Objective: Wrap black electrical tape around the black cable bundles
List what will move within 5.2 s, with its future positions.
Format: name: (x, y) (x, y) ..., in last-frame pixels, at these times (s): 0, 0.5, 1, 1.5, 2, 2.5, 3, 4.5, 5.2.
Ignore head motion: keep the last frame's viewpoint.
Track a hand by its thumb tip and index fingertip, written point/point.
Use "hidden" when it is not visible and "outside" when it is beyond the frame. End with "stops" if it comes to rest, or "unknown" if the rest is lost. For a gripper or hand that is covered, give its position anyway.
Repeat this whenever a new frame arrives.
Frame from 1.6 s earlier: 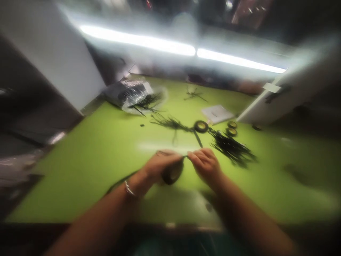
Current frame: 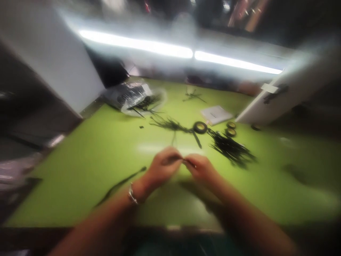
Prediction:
black electrical tape roll: (169, 161) (173, 173) (170, 172) (172, 168) (168, 176) (174, 172) (173, 178) hidden (172, 176)
left hand: (181, 161)/(184, 158) (182, 162)/(182, 162) (182, 159)/(181, 162) (184, 162)/(184, 161) (181, 161)/(180, 166) (187, 163)/(185, 164) (183, 162)/(182, 167) (183, 162)/(183, 167) (184, 161)/(180, 165)
right hand: (185, 162)/(184, 166) (190, 159)/(186, 164) (187, 160)/(184, 161) (189, 160)/(188, 164) (187, 161)/(184, 162) (188, 161)/(192, 169) (191, 161)/(189, 165) stops

